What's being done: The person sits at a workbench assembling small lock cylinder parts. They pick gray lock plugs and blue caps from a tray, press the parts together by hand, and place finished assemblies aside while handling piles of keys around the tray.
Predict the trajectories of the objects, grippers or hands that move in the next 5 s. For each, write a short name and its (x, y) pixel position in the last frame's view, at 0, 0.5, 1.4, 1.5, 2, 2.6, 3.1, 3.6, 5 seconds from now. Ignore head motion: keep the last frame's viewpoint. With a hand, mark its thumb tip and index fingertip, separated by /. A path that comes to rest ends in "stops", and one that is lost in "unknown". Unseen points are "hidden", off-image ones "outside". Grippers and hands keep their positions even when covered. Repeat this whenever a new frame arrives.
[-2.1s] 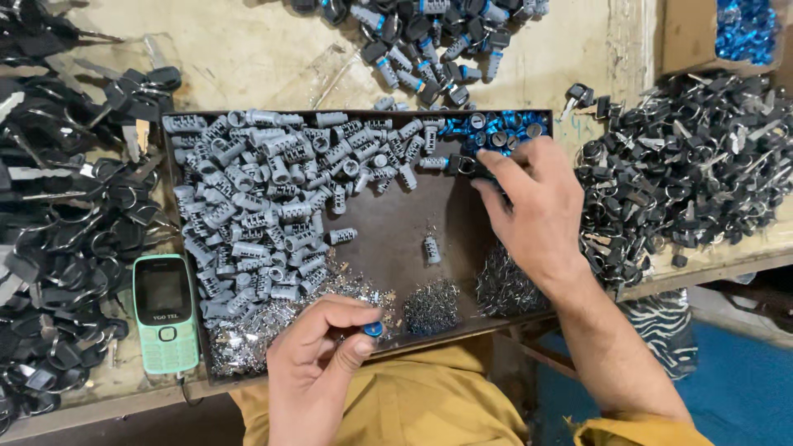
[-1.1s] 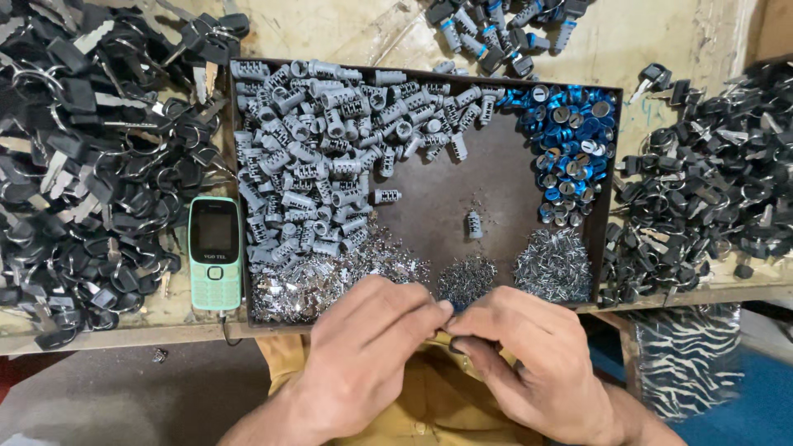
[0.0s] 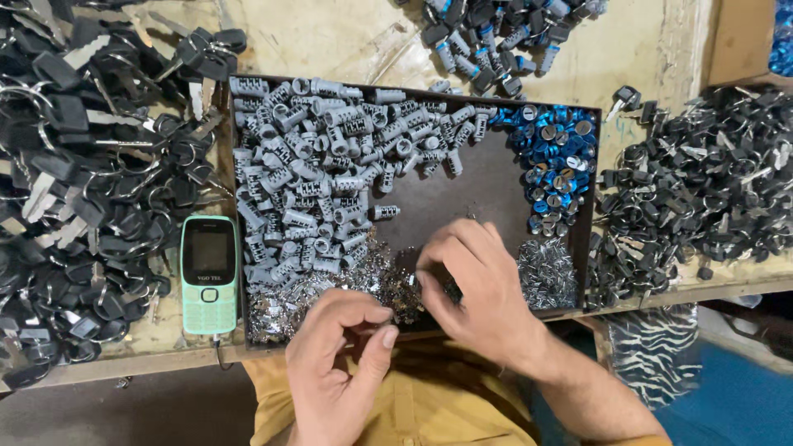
left hand: (393, 326)/(382, 315) (390, 323)/(384, 312) (401, 325)/(399, 328) (394, 327)/(392, 330) (420, 322)/(417, 329) (428, 327)/(421, 331) (425, 324)/(420, 326) (407, 332)/(406, 326) (457, 329)/(454, 335)
right hand: (424, 275)/(427, 263) (417, 258)/(414, 244) (468, 231)/(472, 212) (465, 222)/(467, 209) (446, 326)/(447, 313) (450, 326)/(449, 315) (500, 278)/(501, 258) (566, 290)/(571, 280) (465, 336)/(481, 326)

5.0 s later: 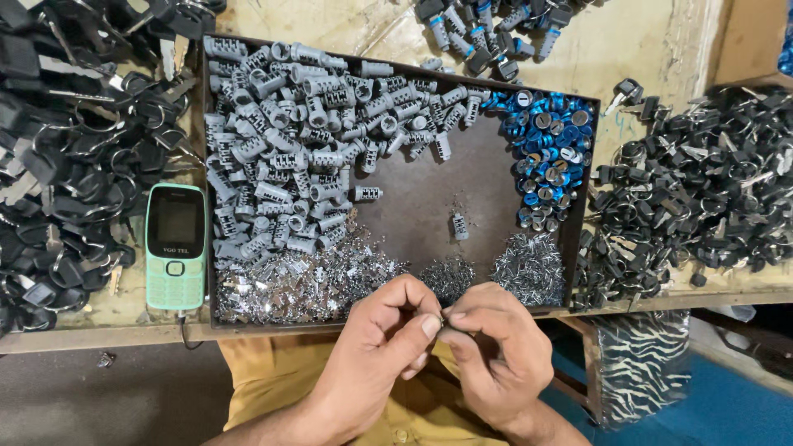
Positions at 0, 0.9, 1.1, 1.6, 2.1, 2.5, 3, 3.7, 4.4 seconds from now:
gray lock plug: (460, 225) (464, 303) (450, 309) (445, 324) (434, 336) (427, 317) (431, 317) (437, 317) (393, 318)
blue metal cap: hidden hidden hidden hidden hidden hidden hidden (446, 314) (406, 318)
left hand: (435, 319)/(430, 326) (429, 312)/(425, 318) (432, 318)/(427, 324) (430, 325)/(420, 331) (433, 331)/(410, 329) (423, 335)/(426, 321) (395, 319)/(390, 310) (435, 331)/(432, 320) (391, 324)/(398, 307)
right hand: (441, 327)/(458, 317) (469, 318)/(482, 294) (455, 321)/(464, 295) (452, 326)/(448, 306) (447, 326)/(447, 313) (426, 326)/(444, 307) (523, 180)/(529, 166) (448, 330)/(449, 302) (580, 257)/(605, 225)

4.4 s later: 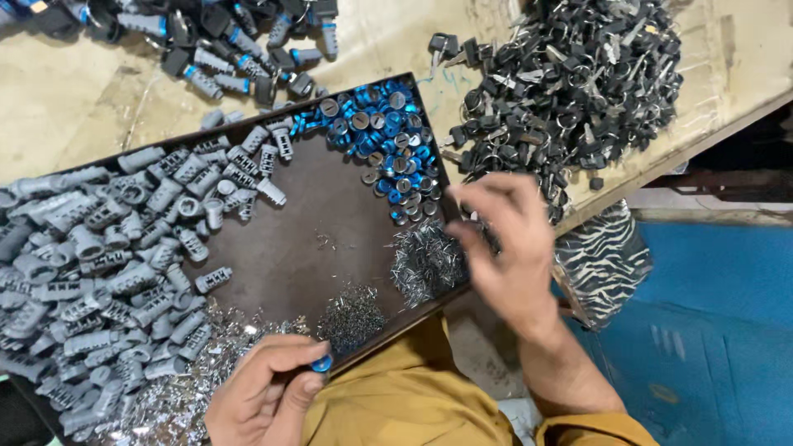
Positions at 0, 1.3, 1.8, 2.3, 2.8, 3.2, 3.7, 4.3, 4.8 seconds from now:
gray lock plug: (316, 364) (311, 352) (318, 369) (328, 379) (311, 372) (299, 367) (283, 175) stops
blue metal cap: (322, 363) (318, 350) (325, 366) (332, 371) (317, 365) (307, 361) (299, 174) stops
pair of black-headed keys on a ring: hidden (595, 103) (376, 360) (368, 375) (350, 365) (340, 343) (332, 170) (328, 164) (328, 164)
left hand: (317, 370)/(317, 350) (315, 355)/(317, 335) (322, 373)/(317, 354) (312, 415)/(315, 392) (331, 389)/(321, 376) (297, 374)/(284, 354) (228, 399)/(214, 393) (250, 400)/(239, 392) (253, 400)/(246, 392)
right hand: (459, 225)/(459, 191) (612, 99)/(615, 101) (364, 377)/(365, 353) (337, 413)/(345, 380) (321, 349)/(305, 318) (332, 370)/(313, 332) (313, 225)/(291, 207) (280, 299)/(262, 295) (263, 298)/(249, 296)

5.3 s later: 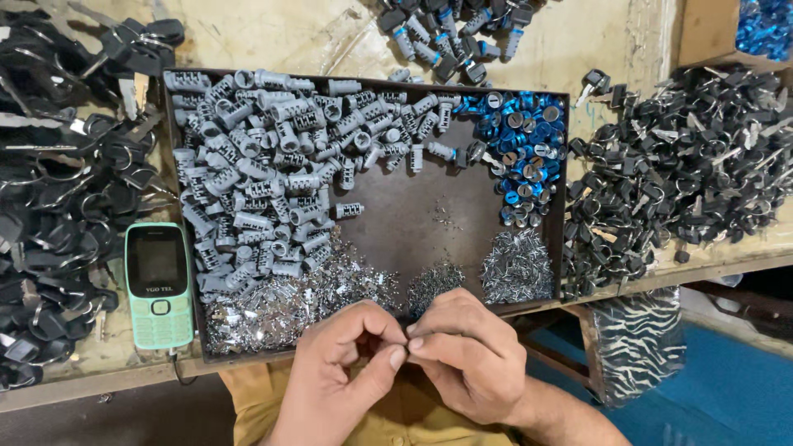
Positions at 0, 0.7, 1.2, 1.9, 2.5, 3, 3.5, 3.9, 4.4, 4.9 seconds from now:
left hand: (399, 353)/(393, 349) (376, 334)/(368, 339) (405, 321)/(398, 324) (379, 328)/(371, 333) (407, 325)/(400, 328) (406, 329)/(402, 334) (404, 326)/(398, 329) (390, 334)/(388, 334) (436, 334)/(430, 339) (432, 328)/(432, 333)
right hand: (400, 349)/(416, 336) (431, 230)/(426, 217) (431, 318)/(427, 316) (434, 219)/(429, 211) (421, 324)/(424, 315) (432, 323)/(428, 313) (489, 273)/(488, 250) (535, 284)/(537, 271) (511, 307)/(512, 307) (447, 333)/(463, 326)

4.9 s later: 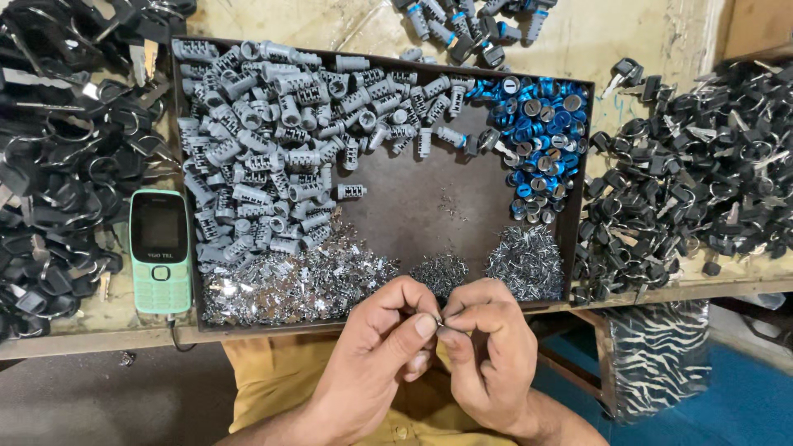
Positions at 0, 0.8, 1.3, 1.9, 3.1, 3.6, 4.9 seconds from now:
gray lock plug: (351, 191) (390, 264) (415, 309) (409, 326) (414, 328) (420, 314) (410, 311)
left hand: (428, 318)/(427, 324) (382, 307)/(376, 313) (391, 316)/(382, 322) (407, 329)/(383, 328) (403, 326)/(385, 328) (402, 347)/(410, 323) (405, 327)/(398, 315)
right hand: (443, 325)/(459, 319) (350, 193)/(340, 175) (420, 308)/(409, 288) (423, 319)/(412, 309) (422, 326)/(418, 313) (407, 316)/(435, 304) (429, 320)/(420, 293)

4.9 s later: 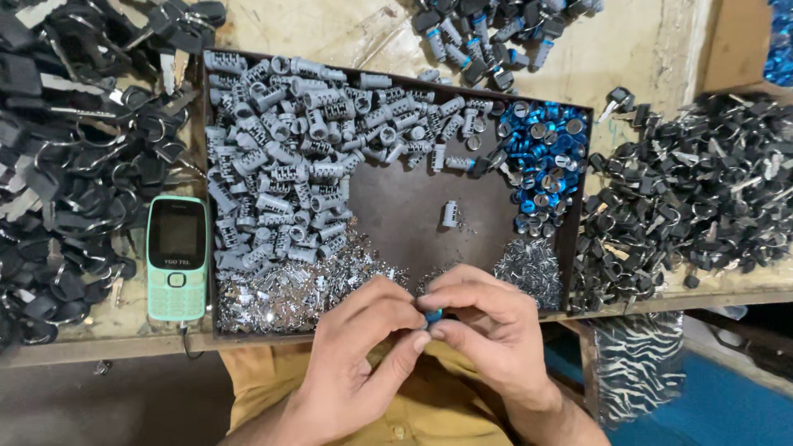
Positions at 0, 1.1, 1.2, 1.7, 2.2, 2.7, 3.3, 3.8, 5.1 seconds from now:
gray lock plug: (457, 162) (457, 162) (457, 162) (457, 162) hidden hidden (385, 203) hidden hidden
gray lock plug: (423, 321) hidden hidden (388, 306) (395, 316) (420, 332) hidden hidden hidden
blue metal cap: (470, 164) (470, 164) (470, 164) (470, 164) hidden hidden (413, 216) hidden hidden
blue metal cap: (432, 316) hidden hidden (394, 304) (404, 319) hidden hidden hidden hidden
pair of black-headed keys on a ring: (494, 162) (494, 162) (494, 162) (510, 170) (439, 336) (442, 325) hidden hidden hidden
left hand: (420, 337)/(414, 325) (422, 338)/(423, 317) (411, 330)/(412, 315) (389, 308)/(396, 295) (404, 321)/(404, 306) (411, 340)/(417, 318) (339, 321)/(316, 294) (344, 301)/(348, 293) (179, 314)/(181, 276)
right hand: (438, 330)/(430, 303) (406, 346)/(424, 318) (416, 363)/(420, 317) (521, 169)/(518, 151) (455, 339)/(445, 319) (441, 337)/(434, 283) (466, 251)/(460, 184) (545, 277)/(577, 251) (555, 287)/(547, 265)

